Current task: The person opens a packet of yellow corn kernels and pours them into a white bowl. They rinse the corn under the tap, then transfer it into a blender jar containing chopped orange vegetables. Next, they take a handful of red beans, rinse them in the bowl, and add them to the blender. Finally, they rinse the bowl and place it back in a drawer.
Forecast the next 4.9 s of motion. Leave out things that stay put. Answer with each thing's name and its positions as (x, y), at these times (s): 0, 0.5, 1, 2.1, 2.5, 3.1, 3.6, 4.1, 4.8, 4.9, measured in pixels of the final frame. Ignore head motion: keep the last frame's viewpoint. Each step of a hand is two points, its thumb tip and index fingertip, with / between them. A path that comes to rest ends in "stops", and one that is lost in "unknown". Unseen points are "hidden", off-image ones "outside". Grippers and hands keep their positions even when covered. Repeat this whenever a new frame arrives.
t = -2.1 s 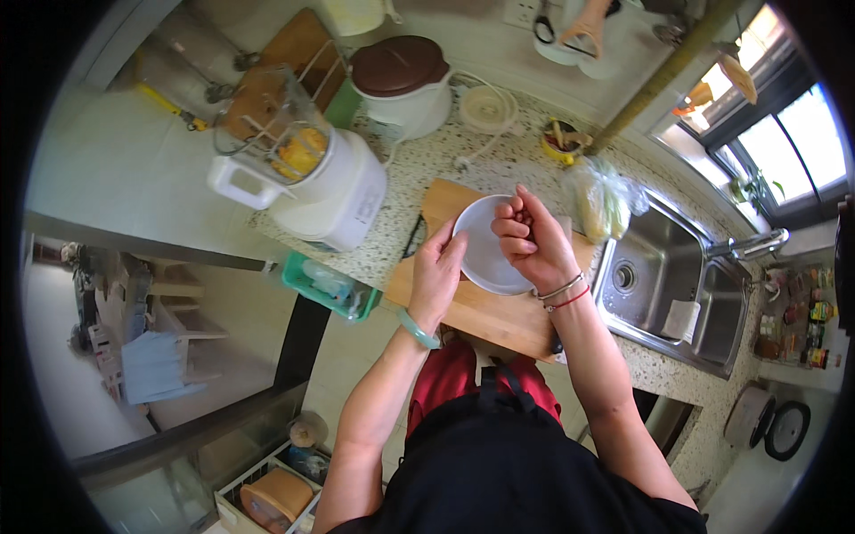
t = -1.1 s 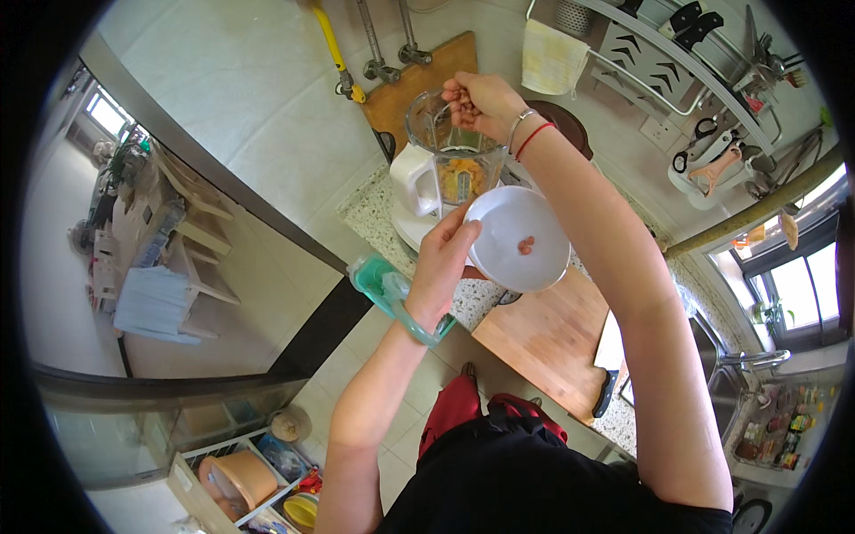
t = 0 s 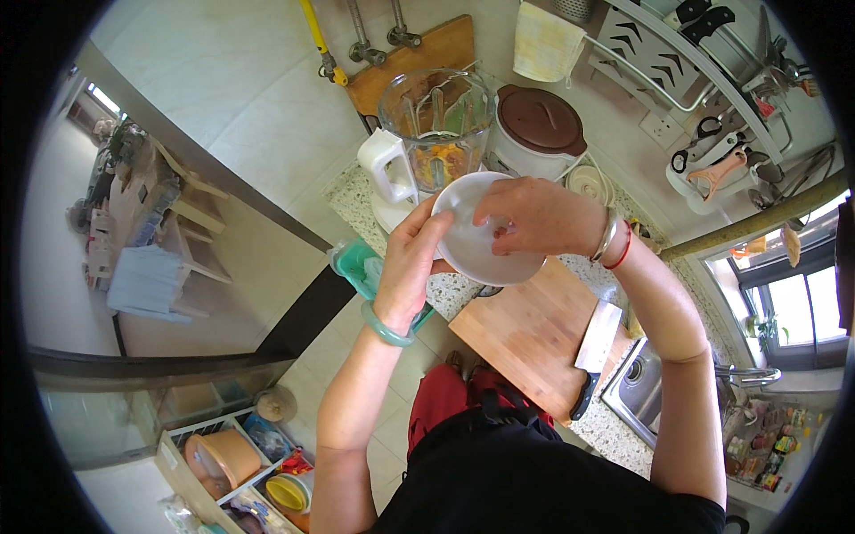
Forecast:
handful of red beans: (502, 231) (502, 250) (493, 245) (457, 176) (445, 153) stops
left hand: (447, 214)/(455, 193) (447, 224)/(452, 201) (439, 210)/(450, 191) (450, 197)/(466, 179) (463, 208)/(479, 189) (471, 213)/(487, 194) (467, 215)/(484, 194) (452, 212)/(469, 194) (450, 220)/(467, 204) (451, 219)/(467, 203)
right hand: (501, 244)/(486, 225) (502, 254)/(499, 250) (492, 243)/(492, 242) (450, 109)/(454, 107) (454, 112)/(452, 115) (458, 148)/(462, 149) (489, 132)/(491, 129) (448, 112)/(444, 111) (457, 132)/(464, 131) (477, 142)/(485, 139)

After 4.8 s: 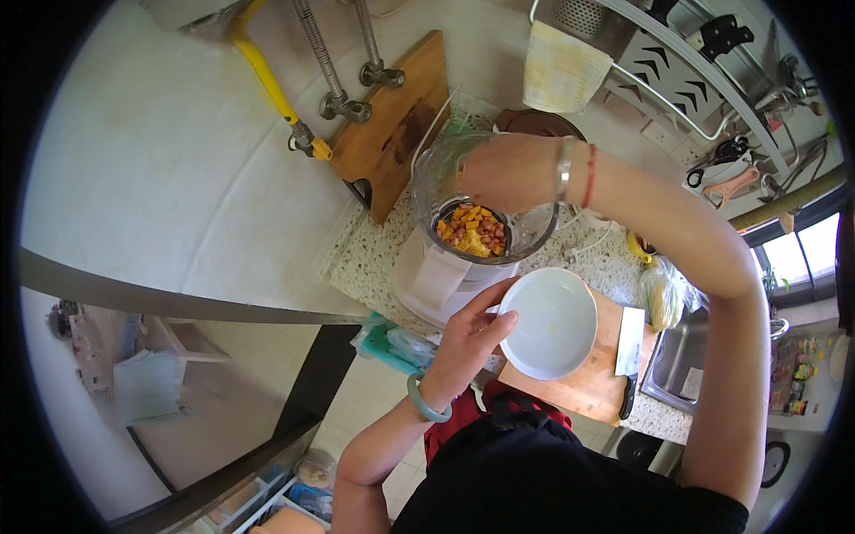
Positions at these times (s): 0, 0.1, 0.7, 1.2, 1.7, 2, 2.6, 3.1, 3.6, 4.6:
white bowl: (548, 323) (547, 323) (546, 310) (569, 316) (675, 355) (687, 364) (667, 356) (679, 375) (675, 353) (707, 342)
left hand: (515, 317)/(518, 284) (516, 315)/(516, 283) (515, 304)/(513, 269) (544, 315)/(541, 280) (657, 348)/(661, 323) (681, 355)/(682, 340) (653, 336)/(656, 340) (658, 359)/(642, 358) (684, 353)/(683, 334) (703, 342)/(701, 329)
right hand: (486, 201)/(491, 195) (511, 209)/(516, 201) (510, 226)/(529, 215) (568, 329)/(564, 320) (693, 348)/(701, 336) (696, 366)/(698, 350) (684, 364)/(684, 347) (686, 371)/(686, 364) (675, 362)/(663, 357) (739, 337)/(730, 338)

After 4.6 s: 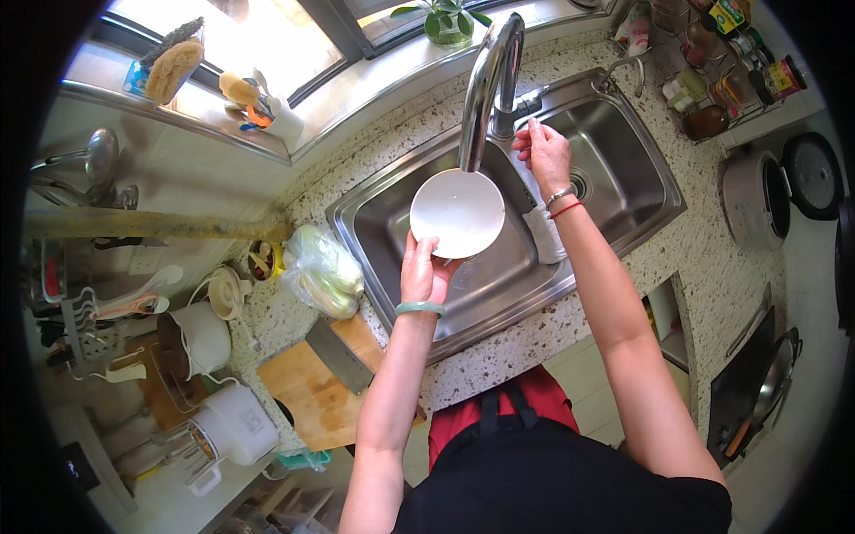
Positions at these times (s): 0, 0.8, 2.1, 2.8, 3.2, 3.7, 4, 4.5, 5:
white bowl: (457, 214) (474, 203) (463, 233) (468, 219) (464, 223) (437, 255) (441, 281) (403, 280) (620, 359)
left hand: (436, 237)/(427, 216) (442, 211)/(446, 199) (454, 254)/(442, 234) (456, 242)/(444, 219) (452, 244)/(434, 222) (445, 274)/(427, 237) (445, 303)/(457, 279) (402, 282)/(371, 261) (602, 363)/(608, 341)
right hand: (531, 117)/(517, 136) (504, 139)/(498, 153) (487, 223)/(481, 224) (538, 111)/(563, 100) (521, 131)/(533, 116) (506, 222)/(502, 232) (507, 269)/(498, 245) (517, 306)/(514, 279) (685, 412)/(677, 381)

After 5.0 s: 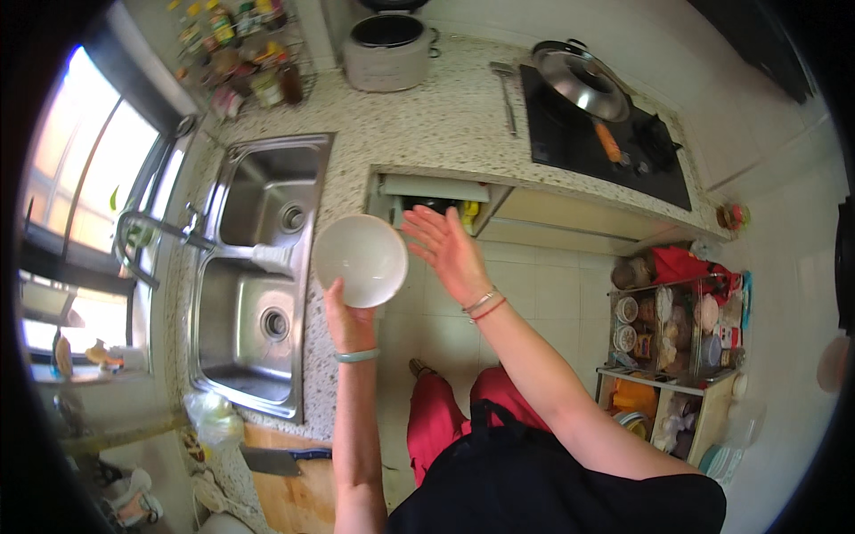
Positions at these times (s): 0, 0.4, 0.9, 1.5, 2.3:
white bowl: (361, 260) (545, 251) (606, 240) (610, 236) (615, 263)
pull-out dish drawer: (574, 216) (574, 216) (574, 216) (577, 224) (593, 263)
left hand: (337, 280)/(340, 264) (531, 250)/(527, 245) (600, 237)/(593, 238) (603, 233)/(596, 232) (609, 259)/(601, 261)
right hand: (454, 207)/(417, 208) (606, 236)/(582, 228) (632, 228)/(614, 214) (632, 221)/(615, 204) (644, 262)/(625, 262)

